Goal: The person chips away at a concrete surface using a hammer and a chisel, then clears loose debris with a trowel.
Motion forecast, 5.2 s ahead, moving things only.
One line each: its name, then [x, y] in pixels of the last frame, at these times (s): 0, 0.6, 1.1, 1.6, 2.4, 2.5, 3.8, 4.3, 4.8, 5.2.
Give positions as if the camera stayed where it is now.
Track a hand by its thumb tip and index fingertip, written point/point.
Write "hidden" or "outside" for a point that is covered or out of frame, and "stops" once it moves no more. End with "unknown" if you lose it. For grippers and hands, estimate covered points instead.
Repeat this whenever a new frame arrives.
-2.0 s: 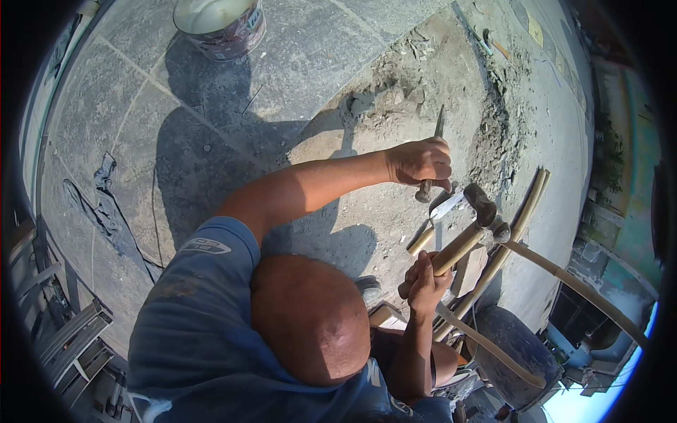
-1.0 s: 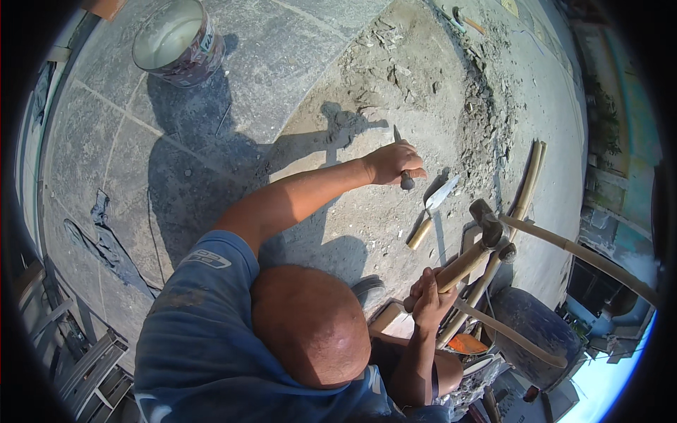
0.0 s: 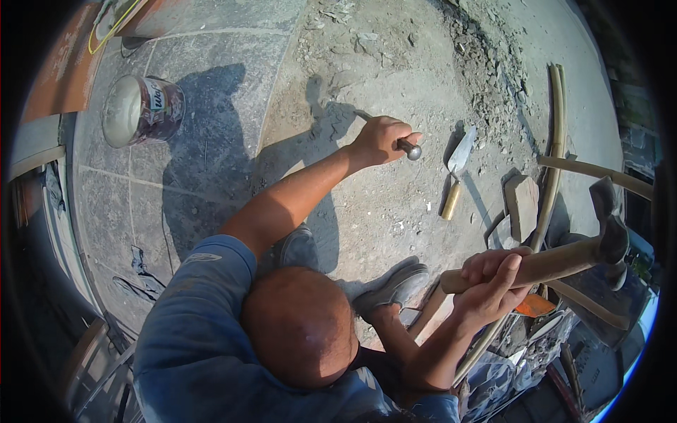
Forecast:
steel chisel: [389, 134] [388, 137] [392, 126] [395, 126] [396, 132] [396, 128] [394, 126] [390, 128] [377, 154] [317, 152]
wooden-handled ball-peen hammer: [552, 263] [586, 343] [607, 332] [612, 309] [476, 223] [508, 226] [602, 330] [591, 310] [459, 226] [396, 217]
flat broken concrete chunk: hidden hidden hidden hidden hidden hidden hidden [341, 106] [340, 70] [340, 70]
left hand: [417, 141]/[398, 141] [417, 142]/[397, 144] [421, 130]/[403, 134] [422, 129]/[403, 132] [423, 133]/[407, 136] [421, 133]/[405, 136] [421, 128]/[403, 132] [420, 135]/[401, 136] [407, 173]/[390, 169] [346, 144]/[329, 172]
right hand: [522, 255]/[509, 251] [573, 315]/[568, 299] [599, 305]/[586, 294] [596, 282]/[583, 280] [480, 230]/[477, 239] [495, 231]/[491, 239] [608, 293]/[576, 307] [572, 265]/[551, 281] [428, 231]/[426, 242] [387, 234]/[395, 239]

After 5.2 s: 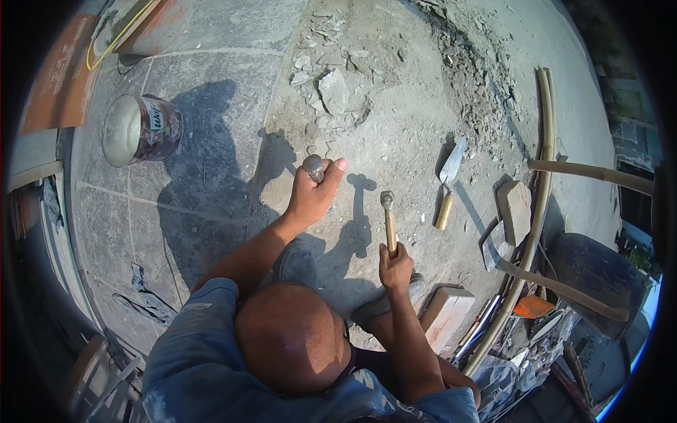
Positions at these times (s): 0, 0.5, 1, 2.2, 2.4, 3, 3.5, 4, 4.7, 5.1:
steel chisel: [313, 171] [241, 187] [232, 134] [236, 136] [239, 135] [237, 133] [254, 130] [339, 187] [349, 117] [342, 103]
wooden-handled ball-peen hammer: [390, 229] [365, 241] [365, 241] [365, 241] [365, 241] [365, 241] [365, 241] [361, 230] [456, 201] [465, 180]
wooden-handled pointed trowel: [449, 182] [452, 179] [372, 150] [363, 43] [338, 37] [389, 82] [458, 188] [442, 189] stops
left hand: [340, 163]/[324, 190] [257, 160]/[248, 187] [236, 132]/[225, 135] [240, 126]/[230, 139] [243, 124]/[233, 139] [239, 127]/[230, 137] [262, 130]/[250, 132] [368, 195]/[347, 192] [381, 116]/[355, 120] [372, 94]/[349, 109]
right hand: [383, 246]/[390, 251] [438, 198]/[461, 199] [370, 163]/[373, 162] [362, 52]/[366, 69] [338, 45]/[342, 60] [388, 92]/[392, 109] [448, 182]/[449, 192] [358, 248]/[377, 235] [435, 213]/[434, 213] [442, 187]/[442, 180]

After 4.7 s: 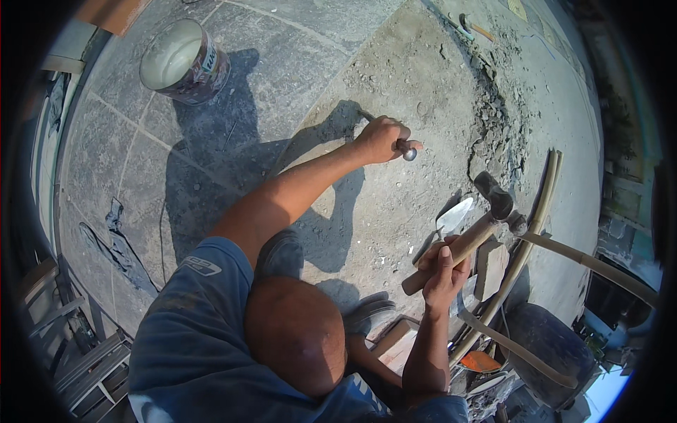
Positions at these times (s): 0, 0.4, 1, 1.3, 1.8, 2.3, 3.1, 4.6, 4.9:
steel chisel: [388, 136] [388, 122] [391, 116] [394, 114] [397, 115] [393, 115] [391, 120] [381, 111] [387, 105]
wooden-handled ball-peen hammer: [469, 241] [495, 225] [529, 181] [489, 199] [541, 242] [554, 259] [588, 201] [620, 306] [562, 217]
left hand: [416, 147]/[392, 141] [418, 124]/[392, 130] [420, 118]/[402, 123] [420, 117]/[400, 121] [425, 116]/[407, 124] [422, 117]/[399, 123] [418, 126]/[402, 130] [414, 112]/[389, 116] [418, 105]/[396, 112]
right hand: [446, 246]/[442, 246] [471, 226]/[469, 220] [518, 192]/[501, 199] [467, 214]/[462, 215] [503, 219]/[493, 220] [566, 250]/[539, 241] [570, 199]/[552, 211] unknown

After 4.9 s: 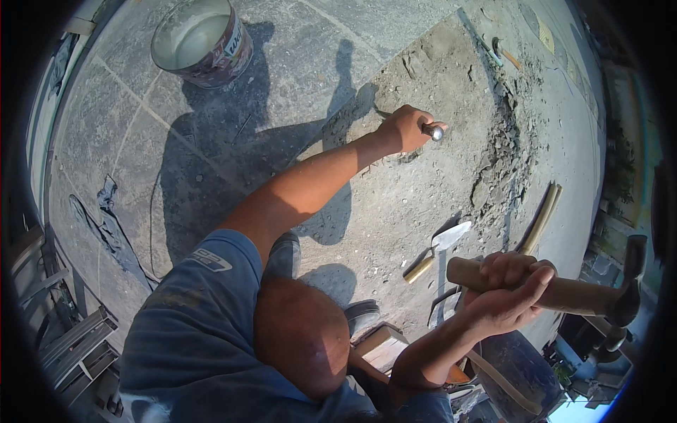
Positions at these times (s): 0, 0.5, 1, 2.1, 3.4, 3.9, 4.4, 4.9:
steel chisel: [413, 124] [418, 127] [413, 129] [409, 136] [411, 133] [403, 146] [390, 135] [387, 135]
wooden-handled ball-peen hammer: [561, 294] [590, 323] [595, 326] [513, 286] [521, 286] [514, 285] [510, 339] [507, 362]
left hand: [444, 131]/[420, 133] [435, 138]/[435, 133] [444, 133]/[423, 138] [436, 146]/[417, 145] [433, 143]/[421, 141] [439, 155]/[417, 155] [425, 143]/[402, 145] [421, 142]/[399, 143]
right hand: [540, 269]/[519, 270] [606, 302]/[583, 288] [616, 318]/[588, 313] [480, 245]/[467, 257] [497, 273]/[487, 280] [485, 278]/[481, 281] [488, 313]/[477, 288] [505, 339]/[492, 310]

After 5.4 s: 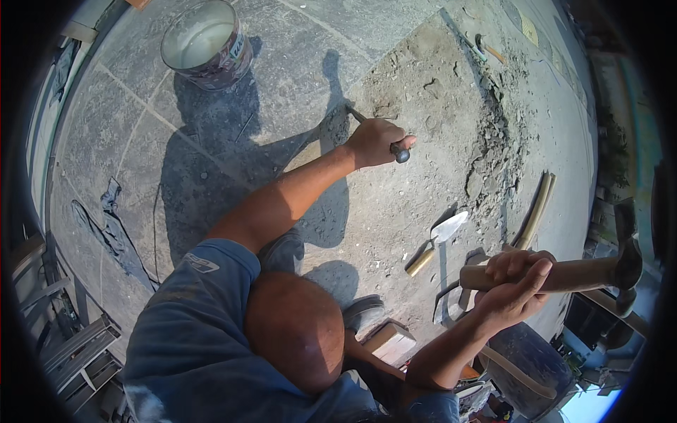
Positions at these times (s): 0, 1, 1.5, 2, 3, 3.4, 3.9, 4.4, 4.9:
steel chisel: [379, 133] [379, 131] [389, 130] [394, 132] [387, 109] [385, 109] [385, 107] [396, 110] [394, 105]
wooden-handled ball-peen hammer: [566, 275] [428, 205] [568, 325] [564, 298] [603, 279] [535, 193] [513, 170] [598, 282] [584, 235]
left hand: [409, 140]/[388, 144] [411, 128]/[392, 131] [424, 141]/[403, 140] [419, 145]/[398, 138] [420, 110]/[399, 113] [420, 110]/[399, 114] [416, 107]/[395, 111] [431, 121]/[416, 116] [427, 108]/[406, 109]
right hand: [549, 266]/[530, 262] [413, 210]/[408, 226] [596, 327]/[579, 310] [561, 293]/[541, 280] [636, 251]/[606, 249] [511, 199]/[496, 206] [486, 175]/[478, 192] [630, 280]/[608, 290] [571, 205]/[553, 220]

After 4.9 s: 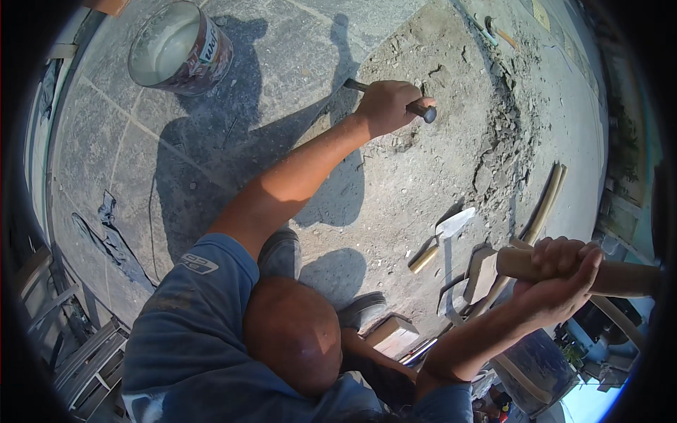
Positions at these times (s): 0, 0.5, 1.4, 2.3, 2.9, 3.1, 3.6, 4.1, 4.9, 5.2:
steel chisel: [390, 99] [384, 93] [387, 99] [381, 96] [376, 95] [371, 95] [377, 99] [378, 98] [363, 105] [335, 134]
wooden-handled ball-peen hammer: [592, 276] [524, 196] [545, 268] [635, 316] [636, 313] [447, 172] [439, 170] [432, 180] [519, 254] [489, 314]
left hand: [428, 103]/[404, 104] [421, 92]/[399, 98] [424, 105]/[409, 104] [412, 101]/[401, 98] [417, 91]/[390, 102] [406, 78]/[387, 90] [417, 95]/[393, 106] [417, 96]/[396, 103] [392, 108]/[373, 111] [355, 145]/[345, 140]
right hand: [584, 240]/[561, 252] [490, 201]/[482, 214] [513, 227]/[496, 240] unknown

